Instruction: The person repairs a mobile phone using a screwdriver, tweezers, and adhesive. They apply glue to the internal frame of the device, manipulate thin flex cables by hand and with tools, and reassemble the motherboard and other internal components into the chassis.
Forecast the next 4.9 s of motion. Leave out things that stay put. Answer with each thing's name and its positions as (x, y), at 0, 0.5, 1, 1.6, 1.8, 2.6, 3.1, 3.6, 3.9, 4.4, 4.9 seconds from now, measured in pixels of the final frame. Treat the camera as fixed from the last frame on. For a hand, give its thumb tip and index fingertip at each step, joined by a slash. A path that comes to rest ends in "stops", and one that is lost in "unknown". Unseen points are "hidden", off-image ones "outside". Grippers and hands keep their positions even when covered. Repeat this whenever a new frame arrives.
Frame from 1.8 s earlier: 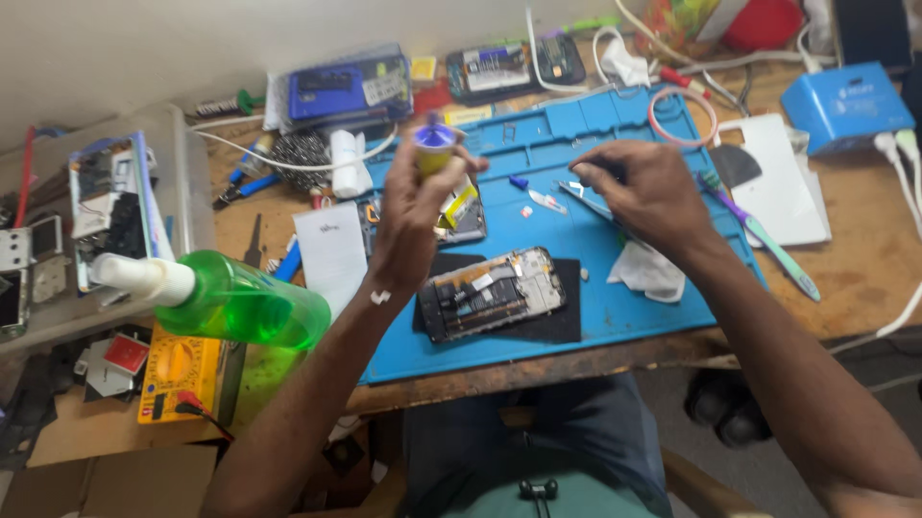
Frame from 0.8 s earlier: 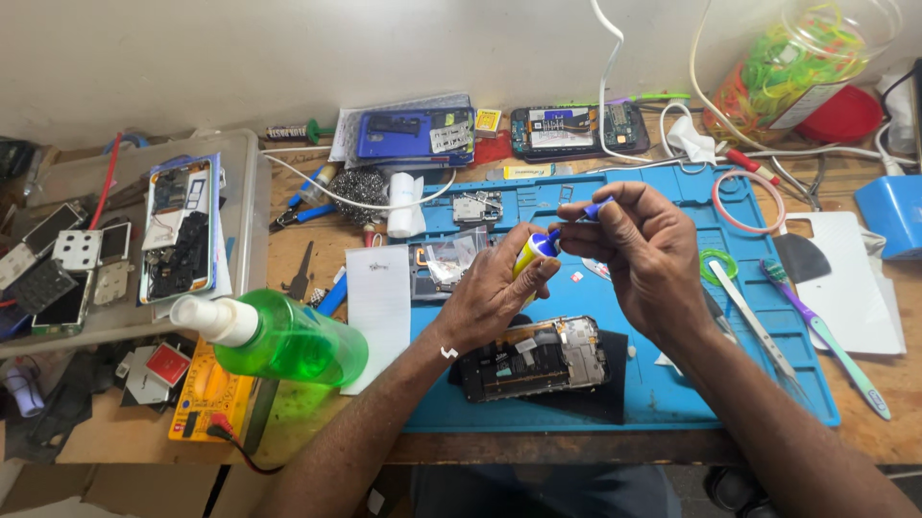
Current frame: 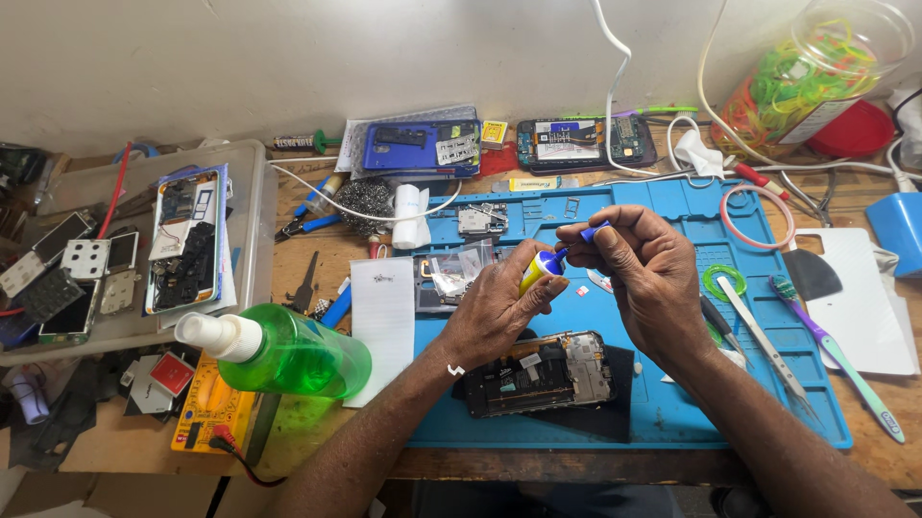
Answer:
yellow glue tube: (539, 270) (544, 271) (547, 270) (546, 270) (546, 270) (546, 272) (542, 272) (535, 273) (541, 279) (498, 224) (459, 211)
small blue glue cap: (592, 232) (594, 231) (593, 233) (594, 231) (596, 231) (595, 232) (594, 237) (571, 260) (568, 268) (513, 212) (487, 184)
left hand: (558, 283)/(556, 271) (563, 284)/(560, 273) (564, 283)/(561, 275) (564, 281)/(560, 276) (563, 282)/(560, 277) (563, 283)/(560, 276) (565, 287)/(557, 271) (572, 302)/(553, 257) (574, 309)/(551, 256) (504, 239)/(487, 213) (514, 308)/(512, 280)
right hand: (602, 231)/(591, 224) (607, 229)/(593, 220) (602, 234)/(589, 224) (606, 232)/(593, 223) (608, 231)/(595, 222) (608, 232)/(592, 223) (604, 239)/(591, 228) (579, 275)/(577, 262) (575, 271)/(572, 254) (625, 229)/(609, 232) (657, 308)/(650, 298)

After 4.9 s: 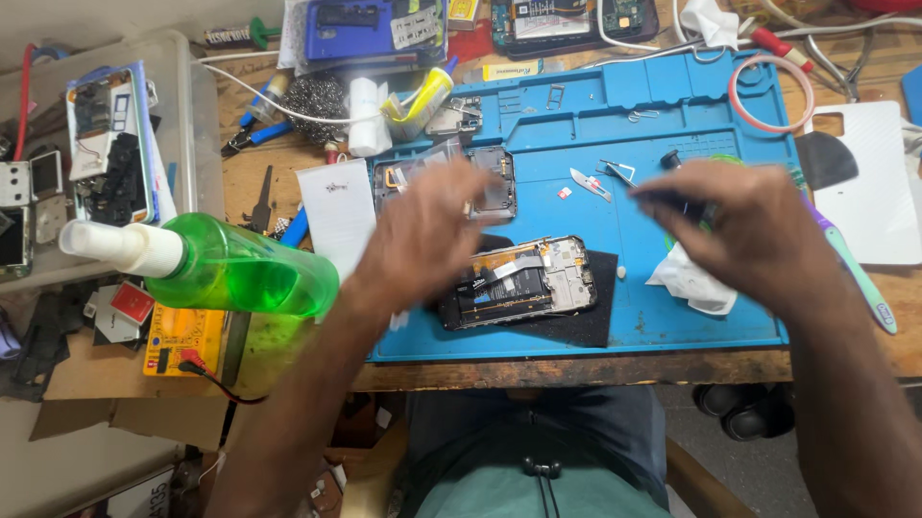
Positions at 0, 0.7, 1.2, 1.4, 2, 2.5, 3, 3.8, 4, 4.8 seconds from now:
opened phone chassis with flex cables: (516, 283) (516, 283) (516, 283) (526, 283) (536, 303) (532, 307) (537, 303) (523, 298) stops
small metal scalpel blade: (589, 184) (589, 184) (589, 184) (589, 184) (589, 184) (589, 184) (587, 184) (611, 237) hidden hidden
left hand: (486, 217)/(483, 185) (555, 234)/(560, 203) (527, 247)/(516, 214) (531, 326)/(508, 238) (520, 307)/(517, 265) (548, 333)/(531, 281) (546, 306)/(530, 294) (534, 296)/(526, 280) (538, 299)/(533, 282) (539, 307)/(531, 286)
right hand: (646, 208)/(639, 197) (574, 335)/(568, 321) (533, 473)/(481, 451) (615, 405)/(620, 385) (597, 302)/(601, 241) (646, 222)/(641, 201) (627, 195)/(621, 192) (636, 233)/(636, 219) (642, 244)/(608, 218) (637, 267)/(653, 228)

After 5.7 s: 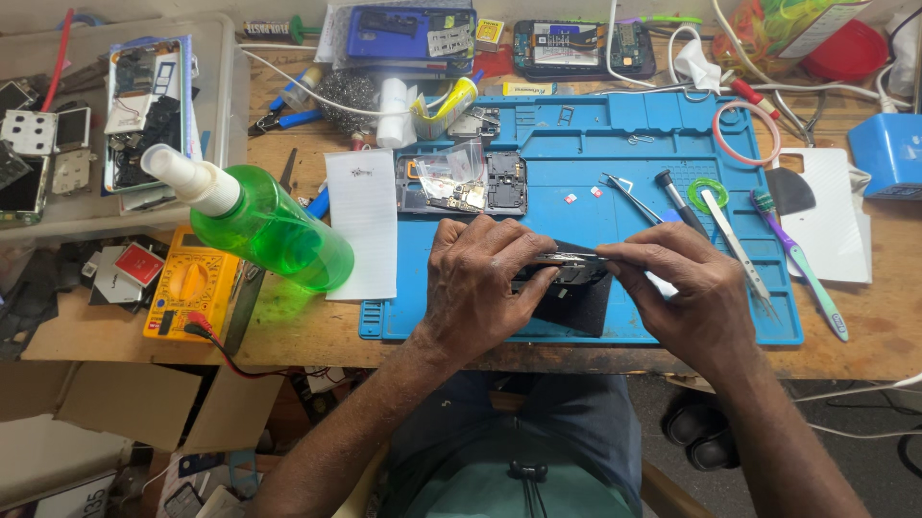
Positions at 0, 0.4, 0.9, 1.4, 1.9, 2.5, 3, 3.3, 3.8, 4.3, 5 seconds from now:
small metal scalpel blade: (591, 255) (587, 256) (584, 257) (579, 261) (642, 250) (657, 250) (657, 250) (657, 250) (657, 250) hidden hidden
right hand: (615, 267)/(603, 246) (610, 267)/(602, 249) (606, 272)/(598, 254) (599, 281)/(591, 262) (656, 265)/(658, 248) (588, 278)/(593, 264) (584, 275)/(588, 266) (574, 279)/(585, 273) (541, 355)/(539, 342) (593, 287)/(599, 264) (586, 269)/(592, 255)

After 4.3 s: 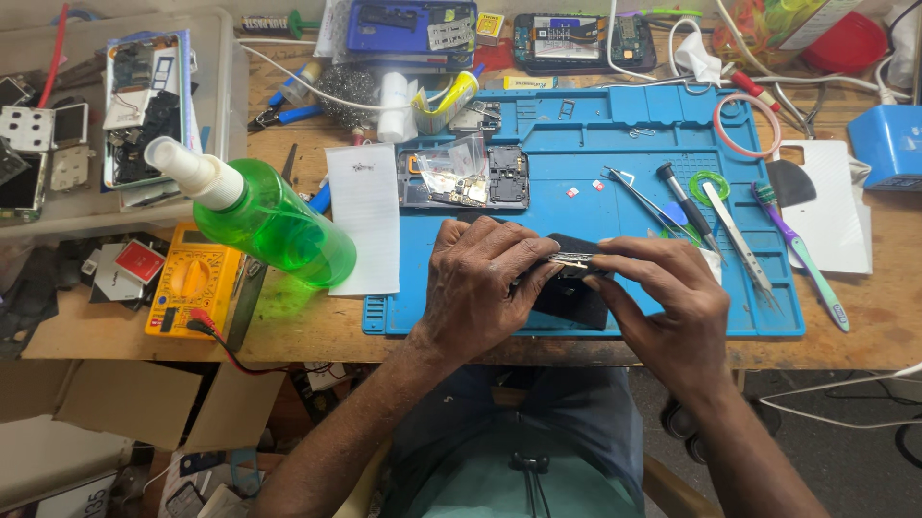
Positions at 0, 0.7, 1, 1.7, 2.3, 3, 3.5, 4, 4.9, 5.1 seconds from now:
left hand: (558, 268)/(553, 248) (547, 271)/(548, 255) (541, 272)/(550, 257) (533, 274)/(559, 258) (530, 281)/(558, 262) (534, 285)/(568, 265) (533, 279)/(561, 264) (532, 276)/(554, 264) (534, 268)/(556, 255) (531, 268)/(553, 253)
right hand: (594, 282)/(600, 258) (587, 264)/(593, 250) (588, 269)/(591, 251) (599, 275)/(589, 257) (608, 261)/(602, 251) (591, 266)/(587, 265) (585, 266)/(585, 266) (587, 263)/(585, 264) (596, 270)/(588, 244) (598, 268)/(590, 244)

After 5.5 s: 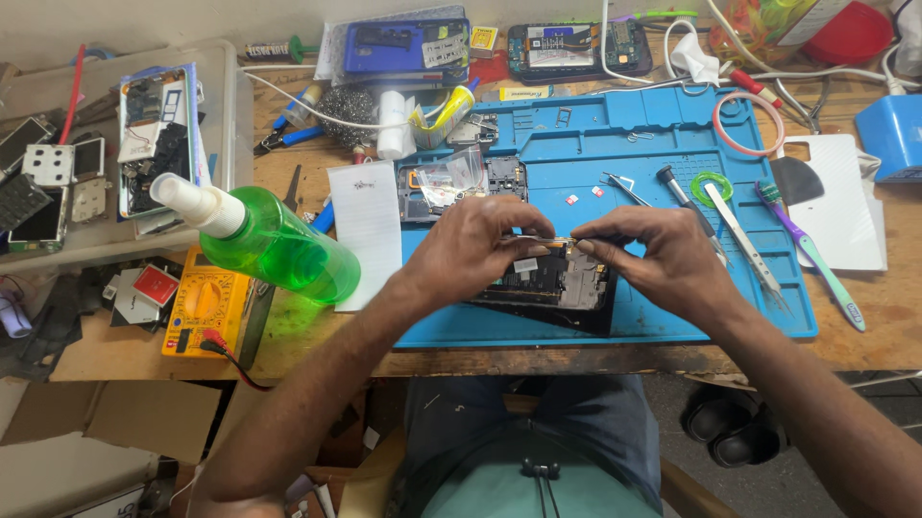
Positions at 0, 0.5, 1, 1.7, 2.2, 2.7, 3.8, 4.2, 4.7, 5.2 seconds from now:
left hand: (542, 250)/(546, 237) (553, 284)/(536, 240) (550, 318)/(551, 236) (556, 317)/(548, 241) (555, 319)/(556, 228) (555, 322)/(555, 232) (535, 309)/(533, 234) (547, 279)/(546, 257) (544, 283)/(545, 263) (530, 287)/(557, 274)
right hand: (587, 250)/(578, 232) (586, 258)/(576, 236) (594, 270)/(565, 238) (572, 239)/(576, 232) (630, 216)/(623, 206) (571, 277)/(573, 240) (597, 253)/(588, 230) (612, 265)/(616, 245) (617, 277)/(595, 262) (610, 275)/(605, 253)

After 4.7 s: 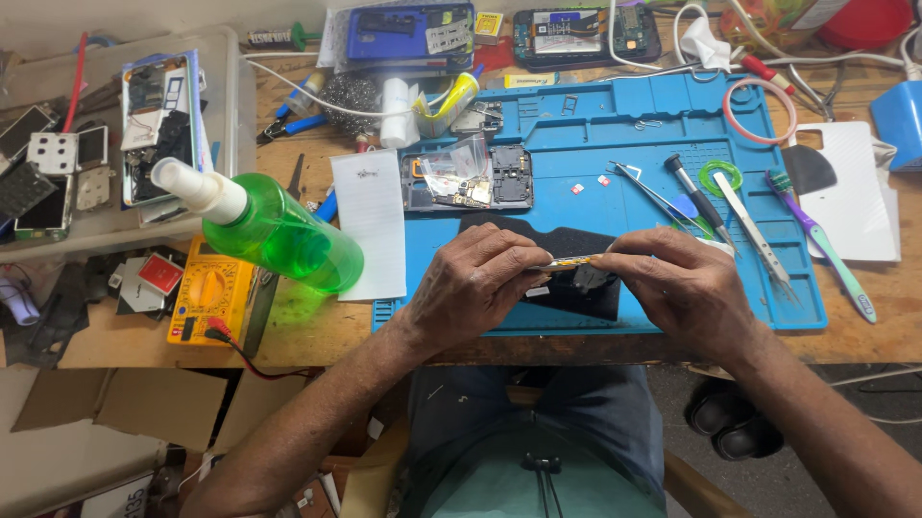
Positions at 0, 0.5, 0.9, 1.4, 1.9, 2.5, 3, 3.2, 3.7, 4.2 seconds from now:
left hand: (545, 280)/(546, 260) (531, 284)/(558, 271) (531, 286)/(559, 274) (530, 284)/(571, 272) (535, 293)/(579, 272) (534, 291)/(552, 277) (535, 290)/(559, 278) (534, 292)/(558, 278) (529, 283)/(551, 271) (532, 285)/(555, 266)
right hand: (618, 274)/(597, 259) (612, 272)/(607, 250) (592, 265)/(593, 266) (595, 266)/(596, 269) (594, 272)/(595, 272) (582, 271)/(587, 271) (576, 278)/(584, 276) (578, 273)/(583, 274) (602, 275)/(595, 263) (603, 277)/(590, 266)

